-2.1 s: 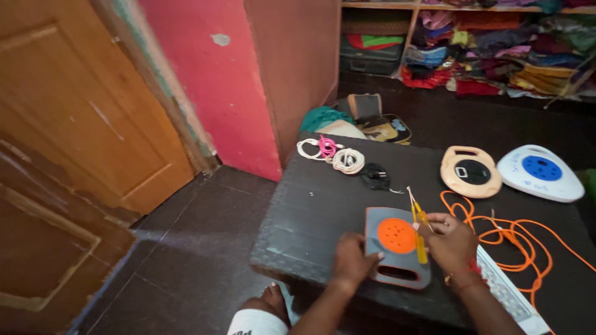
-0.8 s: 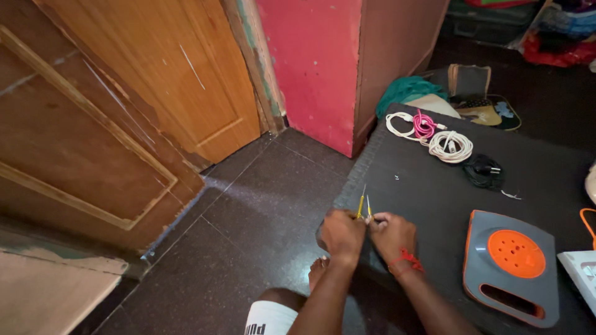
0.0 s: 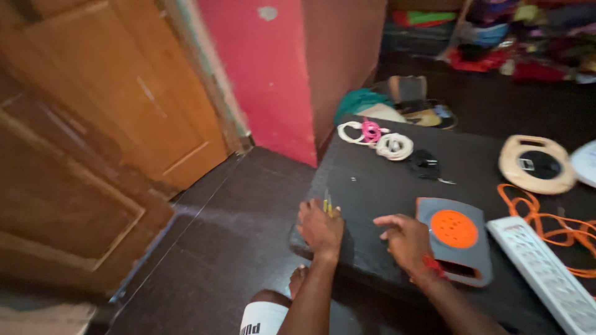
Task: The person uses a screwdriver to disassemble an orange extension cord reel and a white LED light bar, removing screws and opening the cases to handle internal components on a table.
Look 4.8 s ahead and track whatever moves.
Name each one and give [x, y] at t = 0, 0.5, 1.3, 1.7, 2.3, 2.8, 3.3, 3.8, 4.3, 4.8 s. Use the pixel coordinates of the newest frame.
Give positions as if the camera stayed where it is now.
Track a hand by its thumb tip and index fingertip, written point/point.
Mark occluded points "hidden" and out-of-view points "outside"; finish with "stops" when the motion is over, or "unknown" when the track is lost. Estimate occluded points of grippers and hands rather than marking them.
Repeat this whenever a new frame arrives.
long yellow screwdriver: [325, 207] [322, 224] stops
white LED light bar: [545, 274] [545, 274] [529, 266] [527, 241] [466, 172] [458, 152] [459, 153] [486, 159] [480, 155] [480, 155]
orange power cord: [554, 228] [554, 228] [554, 228] [554, 228] [554, 228] [554, 228] [554, 228] [554, 228] [554, 228] [587, 255]
left hand: [337, 211]/[321, 204] [438, 264]/[439, 231] [502, 282]/[496, 246] [494, 270]/[479, 235] [467, 177]/[446, 162] [459, 153]/[446, 140] [458, 164]/[449, 150] [500, 177]/[492, 146] [513, 313]/[515, 265] [492, 319]/[502, 283]
right hand: [392, 231]/[376, 220] [528, 284]/[519, 276] [527, 281]/[553, 257] [532, 241]/[524, 239] [497, 208]/[493, 197] [520, 202]/[508, 196] outside outside [533, 260]/[539, 234] [520, 258]/[526, 259]

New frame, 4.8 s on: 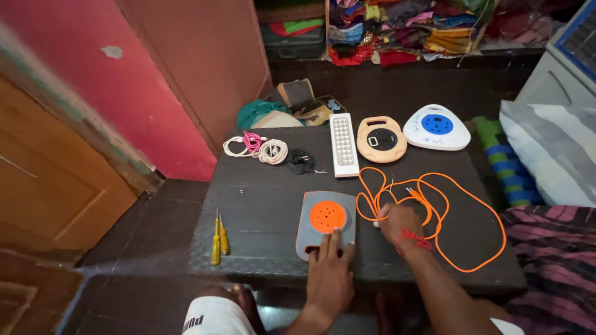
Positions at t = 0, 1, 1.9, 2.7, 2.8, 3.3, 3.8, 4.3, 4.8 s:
grey and orange extension reel: [327, 224] [327, 224] [327, 224] [327, 224] [327, 224] [327, 224] [303, 217] [325, 212] [389, 220]
orange power cord: [419, 205] [388, 218] [397, 225] [396, 217] [399, 215] [400, 210] [399, 206] [382, 211] [430, 212]
left hand: [348, 276]/[351, 245] [325, 250]/[323, 246] [319, 255]/[318, 232] [328, 261]/[336, 264] [331, 260]/[318, 245] [312, 240]/[317, 244] [286, 233]/[289, 232] [290, 226]/[297, 230] [324, 237]/[316, 231]
right hand: [377, 220]/[382, 219] [350, 251]/[347, 242] [337, 242]/[328, 246] [340, 242]/[337, 244] [342, 246]/[342, 245] [338, 235]/[337, 237] [323, 226]/[326, 226] [345, 233]/[347, 239] [415, 240]/[420, 243]

